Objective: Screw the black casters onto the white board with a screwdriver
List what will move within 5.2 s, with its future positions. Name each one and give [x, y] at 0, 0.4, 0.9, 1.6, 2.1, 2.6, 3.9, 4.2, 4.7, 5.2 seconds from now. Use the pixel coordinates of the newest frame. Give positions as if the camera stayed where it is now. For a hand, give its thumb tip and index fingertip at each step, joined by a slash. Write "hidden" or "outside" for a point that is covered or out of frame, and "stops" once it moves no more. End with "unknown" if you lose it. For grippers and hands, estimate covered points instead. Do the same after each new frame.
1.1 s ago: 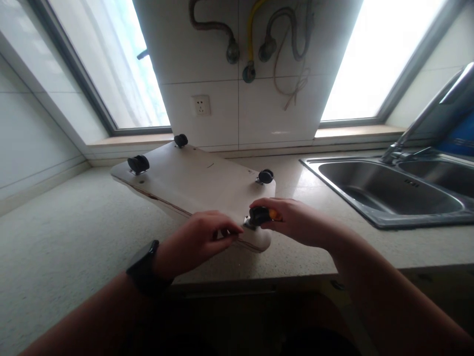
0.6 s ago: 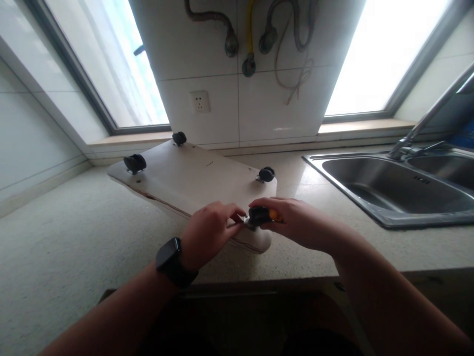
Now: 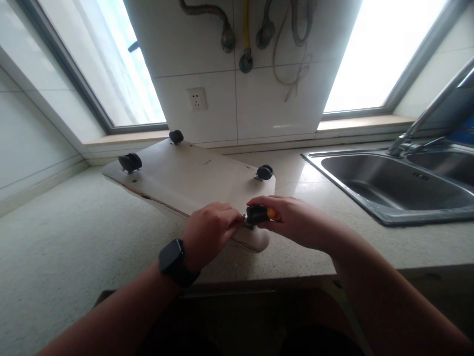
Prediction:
yellow and black screwdriver: [272, 213] [272, 212] [272, 213] [272, 213] [272, 212] [273, 212] [273, 212] [270, 209] [326, 178] [323, 180]
left hand: [239, 223]/[240, 225] [238, 223]/[242, 223] [239, 224]/[243, 223] [236, 222]/[238, 225] [237, 223]/[239, 226] [243, 226]/[242, 228] [239, 229]/[241, 220] [234, 250]/[245, 231] [236, 249]/[249, 235] [239, 251]/[250, 232]
right hand: [260, 223]/[249, 207] [259, 224]/[249, 206] [258, 223]/[248, 207] [258, 223]/[249, 208] [258, 223]/[248, 207] [259, 223]/[248, 207] [258, 223]/[249, 206] [263, 219]/[244, 203] [317, 196]/[309, 177] [342, 154]/[370, 126]

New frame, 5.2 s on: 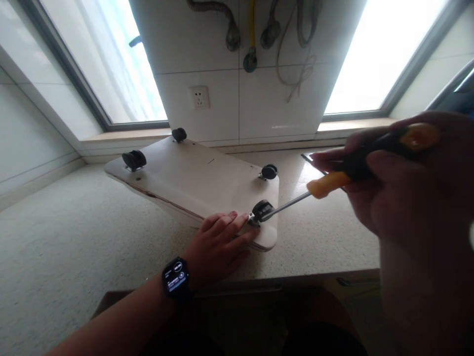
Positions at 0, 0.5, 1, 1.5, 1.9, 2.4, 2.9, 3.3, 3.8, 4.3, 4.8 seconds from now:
yellow and black screwdriver: [341, 178] [304, 184] [299, 185] [299, 189] [306, 188] [302, 189] [302, 190] [293, 187] [287, 183] [285, 184] [280, 179]
left hand: [246, 251]/[257, 231] [248, 251]/[256, 227] [247, 251]/[255, 227] [249, 250]/[256, 225] [249, 250]/[256, 225] [247, 249]/[256, 225] [247, 248]/[255, 225] [247, 247]/[256, 226] [247, 247]/[256, 227] [245, 243]/[255, 228] [239, 242]/[256, 228]
right hand: [362, 153]/[394, 125] [314, 166]/[337, 148] [307, 165]/[332, 150] [306, 177]/[336, 156] [313, 169]/[345, 158] [312, 172]/[344, 163] [308, 174]/[342, 165] [304, 184]/[307, 146] [293, 167]/[310, 160] [294, 168]/[306, 162] [288, 164]/[292, 149]

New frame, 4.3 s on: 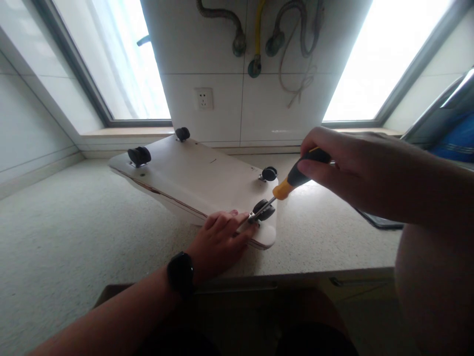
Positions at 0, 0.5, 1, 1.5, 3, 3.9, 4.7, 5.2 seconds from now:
yellow and black screwdriver: [287, 184] [282, 179] [281, 179] [282, 181] [279, 188] [278, 184] [280, 183] [274, 183]
right hand: [297, 169]/[307, 164] [291, 166]/[295, 152] [285, 171]/[287, 158] [290, 177]/[284, 160] [272, 169]/[299, 175] [294, 176]/[283, 166] [277, 163]/[301, 167] [275, 171]/[281, 161]

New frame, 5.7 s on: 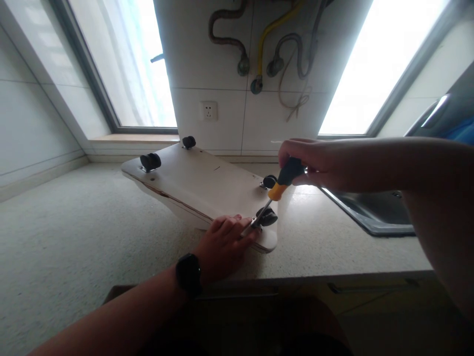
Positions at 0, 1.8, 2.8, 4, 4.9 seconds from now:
yellow and black screwdriver: [280, 187] hidden [284, 194] [391, 240] [367, 234]

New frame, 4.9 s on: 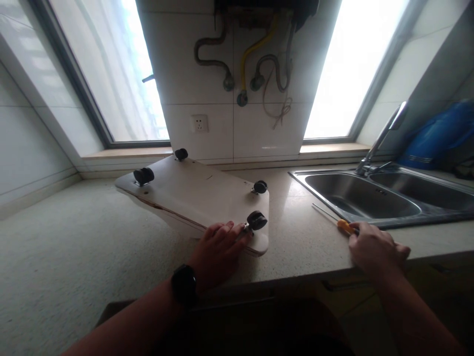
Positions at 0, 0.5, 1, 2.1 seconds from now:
left hand: [235, 249]/[250, 235] [235, 250]/[250, 234] [232, 252]/[251, 234] [137, 205]/[124, 188]
right hand: [353, 231]/[351, 228] [311, 234]/[309, 220] [267, 230]/[255, 214] [276, 221]/[264, 210]

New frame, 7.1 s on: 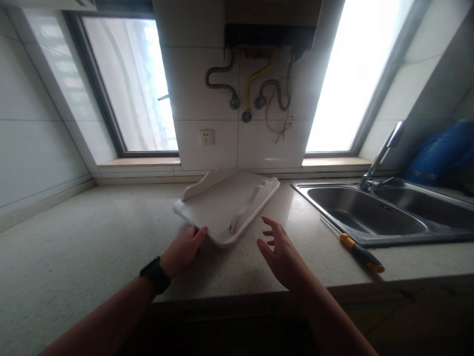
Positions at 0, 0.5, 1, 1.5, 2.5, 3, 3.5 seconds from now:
white board with scalloped sides: [227, 205] [232, 208] [251, 216] [272, 217] [238, 204] [229, 195] [215, 198]
left hand: [207, 227]/[203, 242] [184, 212]/[182, 204] [204, 236]/[206, 240] [224, 262]/[237, 249] [161, 216]/[163, 210] [158, 213]/[160, 209] [158, 210]/[166, 204]
right hand: [259, 238]/[261, 219] [250, 234]/[264, 207] [292, 236]/[288, 226] [313, 227]/[314, 218] [267, 189]/[268, 184] [231, 204]/[237, 204] [238, 204]/[246, 207]

